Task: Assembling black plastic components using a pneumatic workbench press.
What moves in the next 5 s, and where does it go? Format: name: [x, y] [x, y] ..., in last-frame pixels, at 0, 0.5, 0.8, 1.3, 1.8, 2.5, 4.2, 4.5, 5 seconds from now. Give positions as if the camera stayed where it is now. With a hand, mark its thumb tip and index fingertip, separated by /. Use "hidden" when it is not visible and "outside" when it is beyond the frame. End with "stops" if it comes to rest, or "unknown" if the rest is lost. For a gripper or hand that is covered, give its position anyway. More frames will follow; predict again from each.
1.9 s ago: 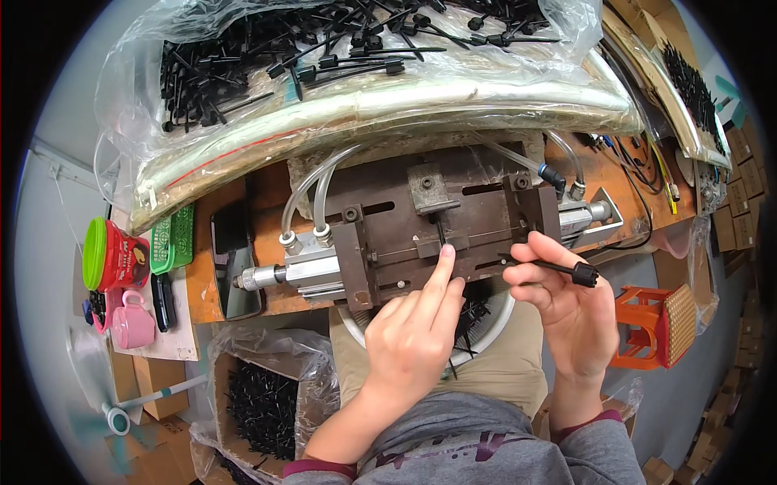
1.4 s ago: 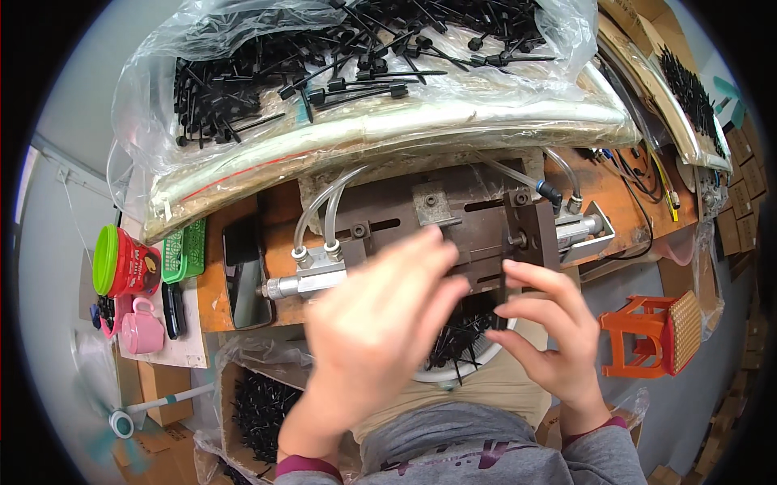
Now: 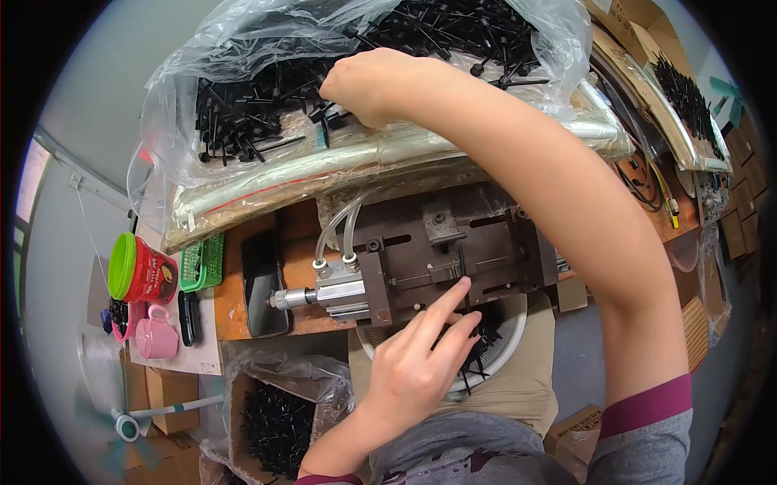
black plastic pin: hidden hidden [505, 89] [483, 322] [452, 264] [457, 287] hidden hidden hidden
black plastic pin: hidden hidden [510, 86] [500, 308] [530, 297] [472, 295] [450, 279] hidden hidden
black plastic pin: hidden [430, 35] [522, 80] [509, 334] [534, 331] [509, 332] [358, 191] [408, 251] [439, 295]
left hand: [467, 340]/[469, 320] [464, 323]/[463, 307] [466, 328]/[462, 307] [491, 371]/[475, 320] [462, 330]/[463, 309] [475, 351]/[480, 321] [376, 239]/[360, 214] [427, 324]/[415, 289] [443, 361]/[442, 338]
right hand: [376, 111]/[349, 103] [419, 57]/[423, 51] [502, 79]/[493, 78] [487, 324]/[482, 300] [530, 296]/[524, 280] [501, 326]/[507, 300] [428, 137]/[444, 111] [349, 77]/[399, 54] [419, 113]/[390, 86]

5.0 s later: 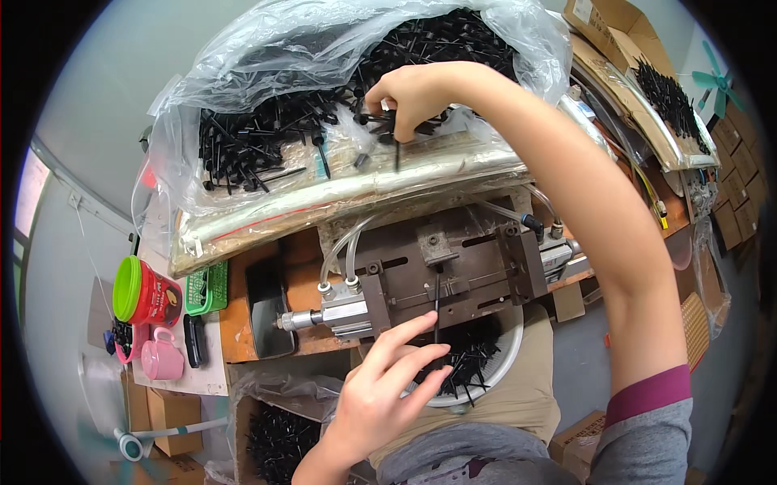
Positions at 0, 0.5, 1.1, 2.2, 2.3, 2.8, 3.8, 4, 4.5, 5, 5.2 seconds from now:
black plastic pin: [437, 309] [442, 281] [446, 274] [450, 277] [447, 279] [453, 302] hidden hidden hidden hidden hidden
black plastic pin: hidden hidden [443, 98] [509, 293] [506, 302] [468, 316] hidden hidden hidden hidden hidden
black plastic pin: hidden hidden [446, 88] [531, 267] [525, 276] [531, 271] [477, 315] [447, 287] hidden hidden hidden
black plastic pin: hidden hidden [479, 45] [570, 237] [565, 243] [573, 244] [553, 254] [555, 259] [542, 303] [445, 278] [444, 275]
black plastic pin: hidden [408, 145] [408, 145] [408, 145] [408, 145] [408, 145] [408, 145] [408, 145] [408, 145] [412, 149] [396, 166]
left hand: [443, 371]/[442, 349] [461, 343]/[457, 327] [464, 338]/[459, 321] [460, 341]/[458, 322] [457, 341]/[456, 320] [474, 370]/[470, 347] [473, 371]/[478, 348] [458, 348]/[458, 328] [463, 321]/[456, 299] [402, 155]/[400, 139] [398, 187]/[388, 165]
right hand: [412, 141]/[384, 115] [408, 140]/[370, 123] [452, 60]/[445, 57] [541, 250]/[535, 245] [538, 262]/[533, 256] [543, 258]/[536, 254] [531, 269]/[512, 246] [592, 245]/[525, 232] [526, 344]/[536, 302] [468, 343]/[465, 330] [463, 341]/[463, 327]

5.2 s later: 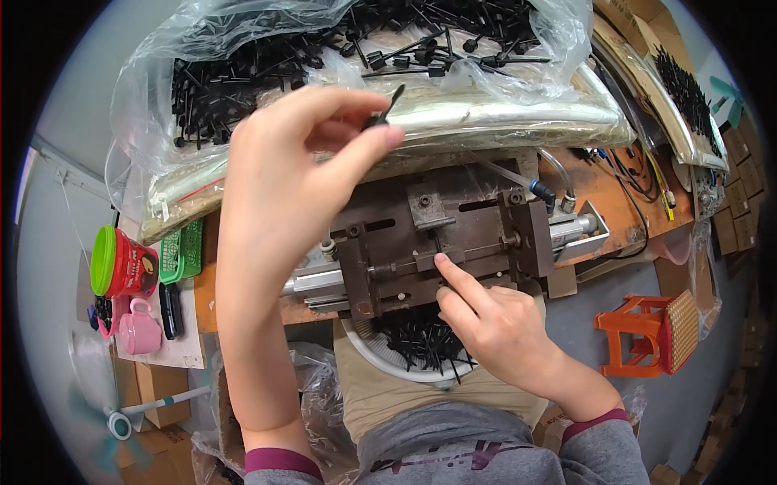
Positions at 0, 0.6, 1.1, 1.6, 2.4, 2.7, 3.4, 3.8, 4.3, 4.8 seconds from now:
black plastic pin: [387, 109] [441, 249] [440, 241] [446, 276] hidden hidden hidden hidden hidden hidden
bunch of black plastic pins: hidden hidden [416, 17] [494, 263] [523, 302] [524, 303] [535, 318] [537, 318] [500, 340] [542, 312]
black plastic pin: hidden hidden hidden hidden hidden hidden [510, 255] [513, 265] [501, 300] [442, 256]
left hand: [389, 135]/[377, 110] [455, 327]/[453, 307] [454, 316]/[452, 298] [439, 305]/[420, 244] [446, 330]/[453, 305] [448, 320]/[450, 297] [453, 324]/[453, 306] [469, 325]/[460, 295] [480, 352]/[479, 311] [450, 324]/[453, 299]
right hand: [455, 319]/[456, 304] [425, 67]/[417, 44] [411, 27]/[431, 23] [481, 244]/[471, 205] [498, 282]/[503, 259] [503, 289]/[504, 264] [497, 307]/[508, 291] [501, 315]/[509, 296] [488, 344]/[492, 334] [524, 304]/[525, 291]

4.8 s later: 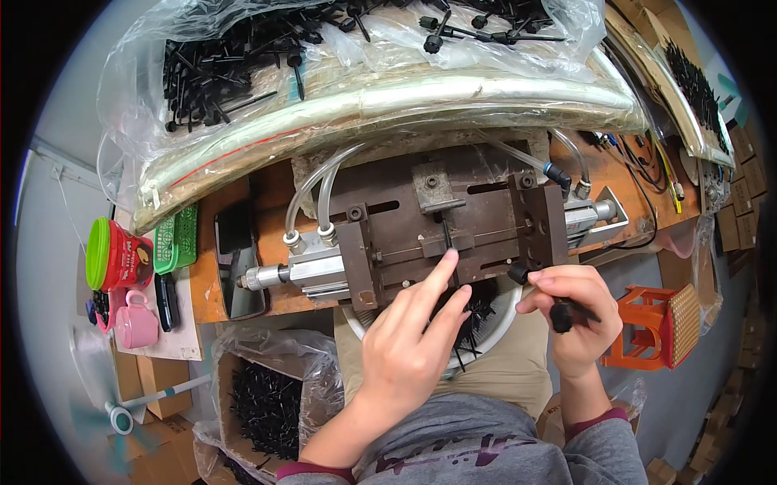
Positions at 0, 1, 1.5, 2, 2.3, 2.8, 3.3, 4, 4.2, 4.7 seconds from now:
bunch of black plastic pins: [556, 306] [597, 254] [564, 274] [473, 251] [444, 232] hidden hidden hidden hidden hidden
black plastic pin: hidden [501, 344] [446, 233] hidden hidden hidden hidden hidden hidden hidden
black plastic pin: [438, 33] [438, 33] [438, 33] [438, 33] [444, 27] [469, 157] [453, 236] hidden hidden hidden
black plastic pin: hidden hidden hidden [473, 25] [473, 25] [473, 25] [452, 27] [462, 297] [443, 269] [448, 233]
black plastic pin: hidden hidden hidden hidden hidden [482, 30] [454, 26] [544, 310] [581, 274] [566, 260]
black plastic pin: hidden hidden hidden hidden hidden hidden [454, 27] [549, 317] [594, 291] [581, 314]
left hand: [456, 315]/[460, 289] [485, 372]/[497, 351] [458, 310]/[458, 287] [463, 125]/[461, 90] [443, 52]/[445, 28] [469, 246]/[474, 198] [460, 307]/[458, 288] [413, 311]/[414, 241] [427, 333]/[423, 295] [470, 305]/[462, 284]
right hand: [536, 295]/[539, 282] [589, 255]/[573, 243] [542, 308]/[566, 245] [492, 313]/[491, 296] [470, 306]/[470, 296] [504, 57]/[504, 30] [466, 42]/[456, 28] [518, 258]/[505, 226] [544, 243]/[552, 215] [536, 293]/[572, 288]

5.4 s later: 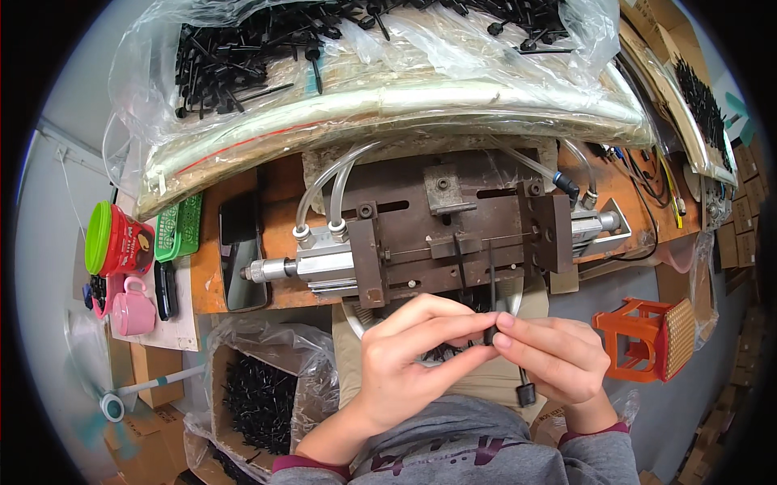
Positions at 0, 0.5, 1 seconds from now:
black plastic pin: [492, 297] [455, 236] hidden
black plastic pin: [522, 370] [563, 326] [461, 268]
left hand: [483, 350]/[489, 314] [458, 311]/[461, 289] [351, 95]/[336, 91]
right hand: [510, 357]/[501, 334] [514, 365]/[554, 287] [489, 323]/[491, 307]

